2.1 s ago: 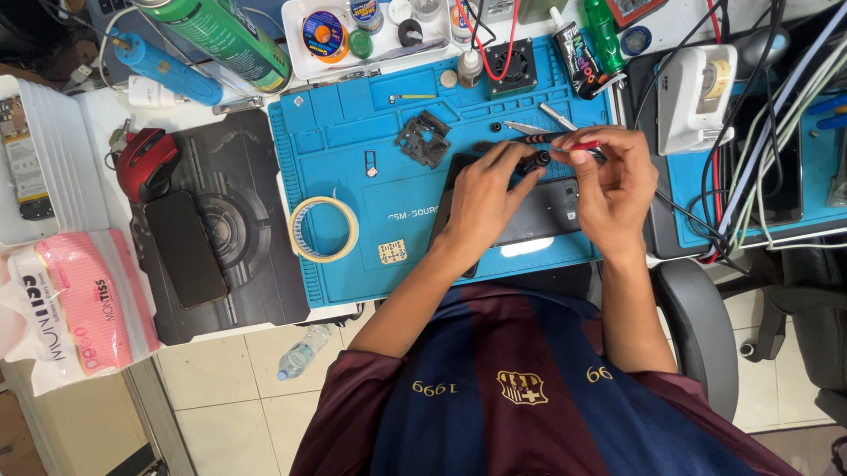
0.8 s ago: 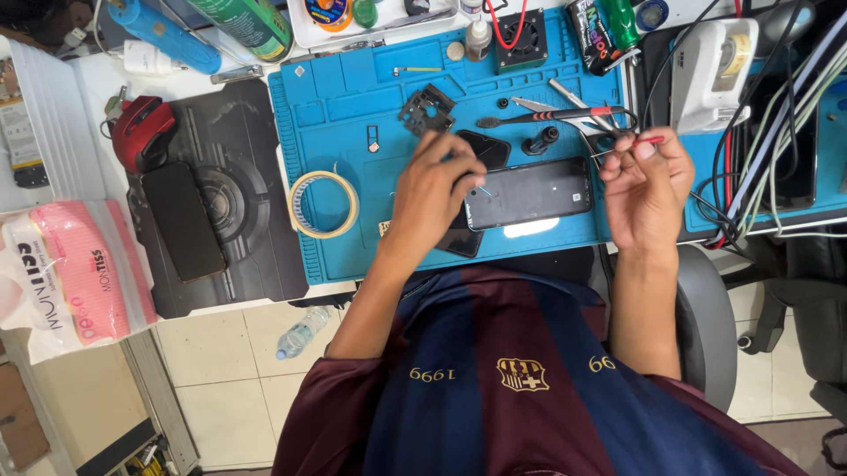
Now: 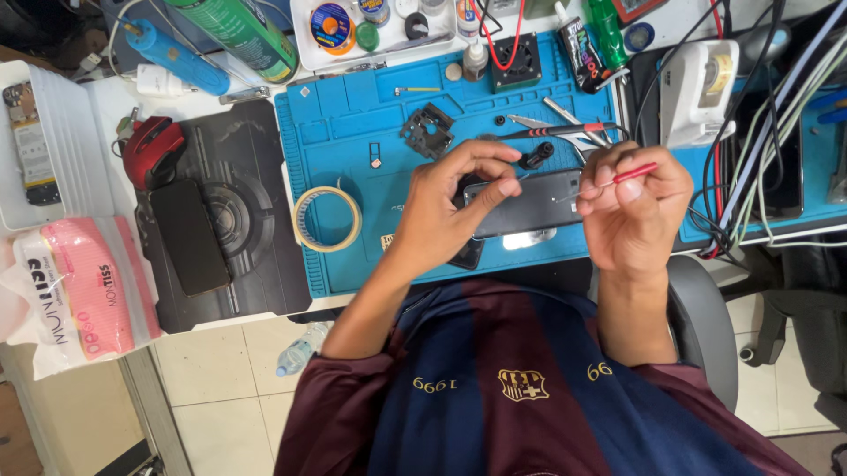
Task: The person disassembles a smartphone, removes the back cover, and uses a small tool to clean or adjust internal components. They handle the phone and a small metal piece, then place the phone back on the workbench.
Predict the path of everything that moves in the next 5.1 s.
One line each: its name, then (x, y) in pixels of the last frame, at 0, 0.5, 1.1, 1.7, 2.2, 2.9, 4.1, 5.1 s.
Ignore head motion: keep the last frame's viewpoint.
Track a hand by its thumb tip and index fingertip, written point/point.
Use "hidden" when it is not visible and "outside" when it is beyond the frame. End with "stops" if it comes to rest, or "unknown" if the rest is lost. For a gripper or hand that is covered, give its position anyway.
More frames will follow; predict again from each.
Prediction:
red-handled needle tool: (618, 178) (590, 165) (586, 168) (590, 171) stops
small thin bluish metal strip: (521, 178) (518, 148) (518, 154) stops
left hand: (509, 190)/(507, 166) (507, 161)/(509, 141) (511, 167)/(506, 145) (515, 171)/(508, 149) (513, 170)/(506, 151) (513, 172)/(506, 151) (514, 172)/(510, 156) (513, 176)/(506, 158)
right hand: (628, 181)/(620, 178) (594, 170)/(596, 162) (588, 172)/(600, 163) (591, 175)/(601, 166) stops

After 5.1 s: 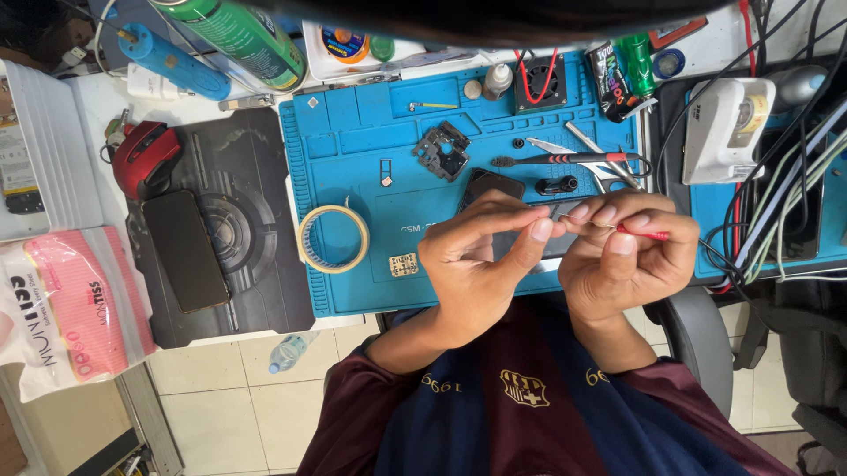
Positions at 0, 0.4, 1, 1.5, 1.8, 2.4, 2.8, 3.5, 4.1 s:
red-handled needle tool: (622, 230) (623, 229) (628, 232) (647, 242) (643, 250) (636, 248) stops
small thin bluish metal strip: (555, 213) (554, 211) (554, 212) (560, 224) stops
left hand: (545, 228)/(541, 211) (544, 227)/(540, 210) (544, 229)/(541, 212) (549, 238)/(545, 221) (552, 244)/(544, 221) (556, 250)/(542, 228) stops
right hand: (625, 235)/(635, 223) (626, 233)/(635, 221) (630, 238)/(643, 226) (652, 245)/(655, 237) (646, 253)/(661, 240) (641, 252)/(652, 238) stops

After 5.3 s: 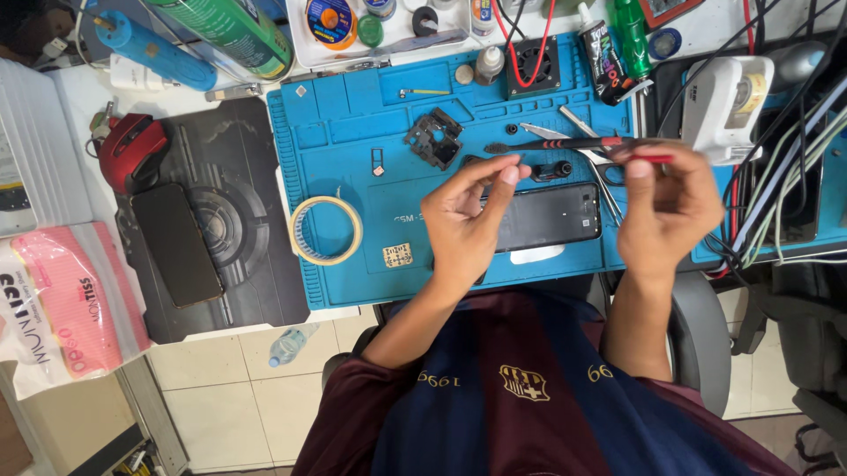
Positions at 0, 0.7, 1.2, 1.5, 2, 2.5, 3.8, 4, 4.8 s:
red-handled needle tool: (635, 159) (603, 164) (596, 162) (593, 164) (652, 174) (619, 217) (606, 172) (598, 174) (594, 181)
small thin bluish metal strip: (521, 161) (525, 174) (526, 181) (527, 185) (536, 192) (551, 210) stops
left hand: (515, 175)/(517, 155) (518, 183)/(518, 163) (517, 189)/(512, 175) (518, 192)/(513, 179) (524, 199)/(518, 188) (542, 218)/(533, 204) stops
right hand: (637, 156)/(639, 156) (598, 160)/(607, 155) (592, 160)/(600, 157) (590, 161)/(598, 158) (656, 178)/(659, 172) (622, 224)/(628, 212) (589, 194)/(613, 172) (585, 195)/(607, 176) (577, 204)/(602, 180)

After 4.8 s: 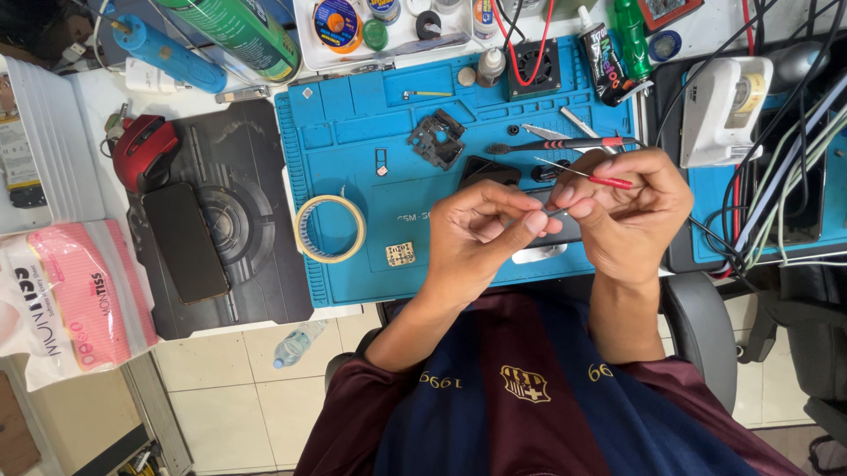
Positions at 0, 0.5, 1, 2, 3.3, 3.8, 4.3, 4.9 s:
red-handled needle tool: (593, 178) (588, 189) (578, 189) (609, 209) (615, 215) stops
small thin bluish metal strip: (556, 212) (562, 231) (565, 231) (544, 216) stops
left hand: (538, 221)/(536, 207) (549, 232)/(563, 244) (552, 237)/(562, 236) (529, 220)/(541, 217) (535, 223)/(544, 221) (536, 223)/(542, 226) (535, 223)/(543, 226) (537, 223)/(550, 222)
right hand: (576, 201)/(601, 177) (583, 215)/(595, 189) (575, 216)/(585, 185) (621, 210)/(618, 200) (620, 217)/(624, 208) stops

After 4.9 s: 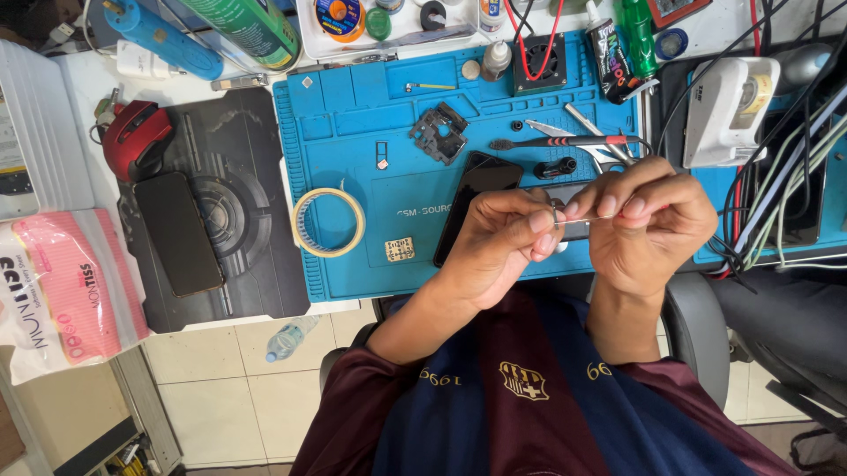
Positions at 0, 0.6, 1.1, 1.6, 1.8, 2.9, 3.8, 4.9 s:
left hand: (541, 221)/(555, 221) (543, 223)/(552, 223) (541, 222)/(554, 224) (541, 221)/(546, 227) stops

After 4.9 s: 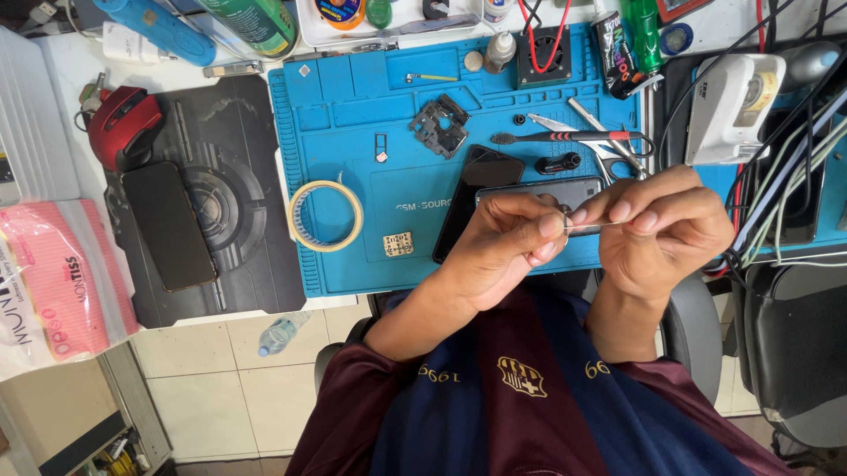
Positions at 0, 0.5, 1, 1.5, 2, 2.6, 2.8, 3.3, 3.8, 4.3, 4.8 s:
red-handled needle tool: (631, 225) (668, 216) (607, 210) (603, 208) (603, 201) (603, 202) (607, 206) (717, 169) (640, 145) (652, 145) (653, 146)
small thin bluish metal strip: (565, 222) (563, 215) (554, 205) (549, 204) (547, 203) (547, 200) (551, 203) (512, 148) hidden hidden hidden
left hand: (549, 227)/(556, 228) (547, 221)/(555, 221) (542, 216)/(542, 212) (543, 218)/(544, 221) (539, 215)/(537, 212) (542, 213)/(543, 208) (540, 211)/(538, 201) (497, 169)/(491, 149) (500, 148)/(503, 139) (494, 146)/(493, 148) (502, 142)/(508, 135)
right hand: (635, 222)/(641, 215) (676, 223)/(677, 207) (555, 224)/(619, 199) (557, 215)/(610, 198) (556, 211)/(614, 189) (561, 205)/(604, 190) (573, 203)/(614, 188) (667, 159)/(722, 143) (595, 163)/(644, 119) (609, 163)/(660, 123) (611, 164)/(657, 124)

